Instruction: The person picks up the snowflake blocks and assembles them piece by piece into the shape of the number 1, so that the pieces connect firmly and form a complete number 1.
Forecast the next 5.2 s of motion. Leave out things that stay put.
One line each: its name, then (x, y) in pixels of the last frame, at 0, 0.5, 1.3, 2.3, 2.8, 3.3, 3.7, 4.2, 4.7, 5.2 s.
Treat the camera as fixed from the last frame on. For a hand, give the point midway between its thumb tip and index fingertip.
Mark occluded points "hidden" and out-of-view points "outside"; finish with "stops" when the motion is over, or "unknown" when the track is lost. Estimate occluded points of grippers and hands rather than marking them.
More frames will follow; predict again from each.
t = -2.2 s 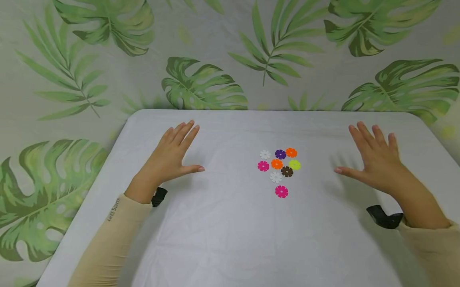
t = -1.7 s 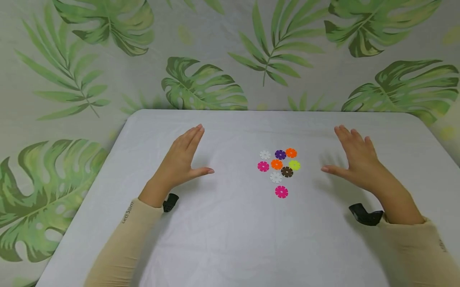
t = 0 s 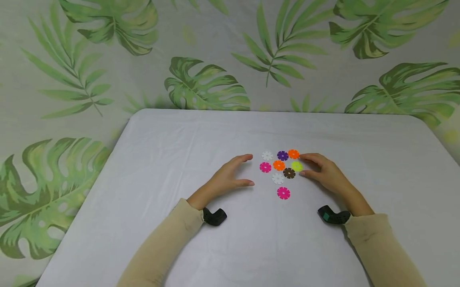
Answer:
pink snowflake block: (265, 167) (265, 167) (265, 167) (265, 151) (263, 144) (264, 145) (264, 147) stops
yellow snowflake block: (297, 167) (297, 167) (297, 165) (301, 150) (288, 142) (279, 144) (278, 145) (276, 148) (275, 149) (272, 148)
left hand: (256, 169) (262, 170) (268, 166) (268, 150) (267, 144) (266, 146) (266, 148) stops
right hand: (301, 165) (299, 165) (300, 165) (304, 148) (291, 142) (283, 145) (282, 147) (282, 150) (280, 152) (277, 151)

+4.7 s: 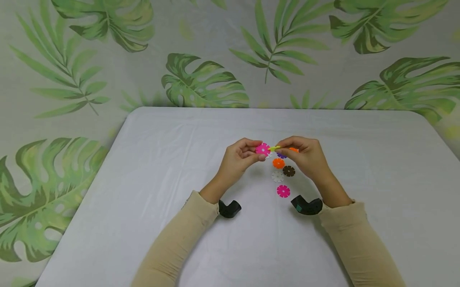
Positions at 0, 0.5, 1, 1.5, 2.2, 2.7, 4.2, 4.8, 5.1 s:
pink snowflake block: (263, 150) (261, 149) (262, 149) (257, 154) (253, 153) hidden (251, 154) stops
yellow snowflake block: (275, 148) (271, 147) (272, 149) (269, 152) (265, 151) hidden (263, 151) stops
brown snowflake block: (289, 171) (289, 171) (289, 171) (289, 171) (289, 171) (289, 171) (290, 167) (293, 151) (284, 147)
right hand: (279, 151) (277, 150) (279, 148) (276, 150) (289, 147) (296, 159) (293, 166) (296, 150) (290, 146)

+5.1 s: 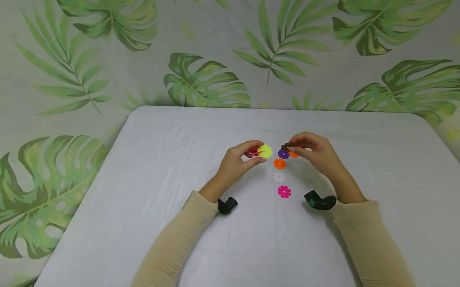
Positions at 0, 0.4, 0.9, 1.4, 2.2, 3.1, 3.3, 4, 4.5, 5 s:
yellow snowflake block: (265, 151) (266, 152) (265, 153) (265, 154) (263, 153) (265, 150) (263, 152) (259, 157) stops
brown snowflake block: (286, 147) (281, 148) (277, 150) (276, 152) (274, 151) (275, 149) (274, 151) (269, 156) (267, 155) (265, 153)
right hand: (291, 147) (286, 148) (282, 152) (281, 153) (277, 152) (279, 150) (278, 150) (275, 155) (281, 149) (300, 141)

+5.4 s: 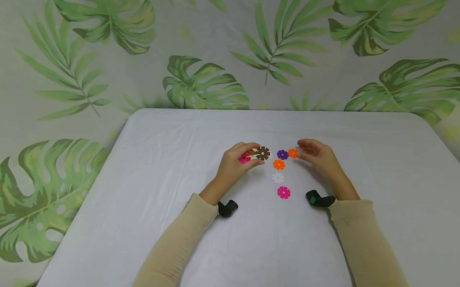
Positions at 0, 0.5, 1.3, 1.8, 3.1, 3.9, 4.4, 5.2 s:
brown snowflake block: (263, 153) (263, 153) (263, 153) (263, 154) (264, 156) (264, 157) (265, 155) (257, 162)
orange snowflake block: (293, 153) (293, 153) (297, 149) (293, 141) (275, 152) (274, 153) (275, 152) (268, 159)
right hand: (299, 148) (297, 150) (299, 148) (298, 141) (279, 153) (278, 154) (282, 152) (274, 158)

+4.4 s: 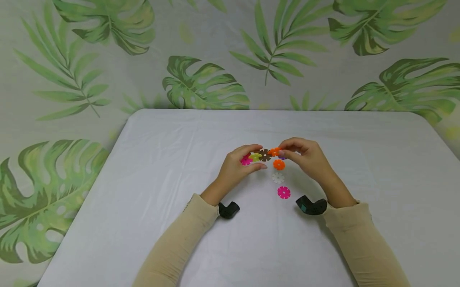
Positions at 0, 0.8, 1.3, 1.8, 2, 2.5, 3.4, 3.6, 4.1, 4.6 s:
yellow snowflake block: (255, 157) (248, 163) stops
brown snowflake block: (264, 155) (257, 162) (255, 161) stops
orange snowflake block: (275, 152) (268, 159) (265, 158) stops
white snowflake block: (278, 178) (278, 178) (278, 178) (278, 178) (278, 178) (278, 178) (279, 178) (280, 177) (282, 167) (282, 153)
right hand: (281, 152) (274, 158) (274, 155) (285, 151) (288, 154) (286, 168) (281, 176) (282, 177) (284, 166) (283, 153)

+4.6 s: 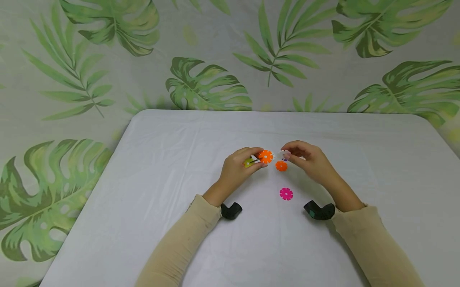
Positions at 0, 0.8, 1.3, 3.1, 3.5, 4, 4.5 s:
white snowflake block: (285, 154) (280, 154) (278, 155) (274, 158) (270, 160) stops
right hand: (286, 154) (281, 155) (282, 156) (279, 157) (277, 159) (284, 156) (290, 172)

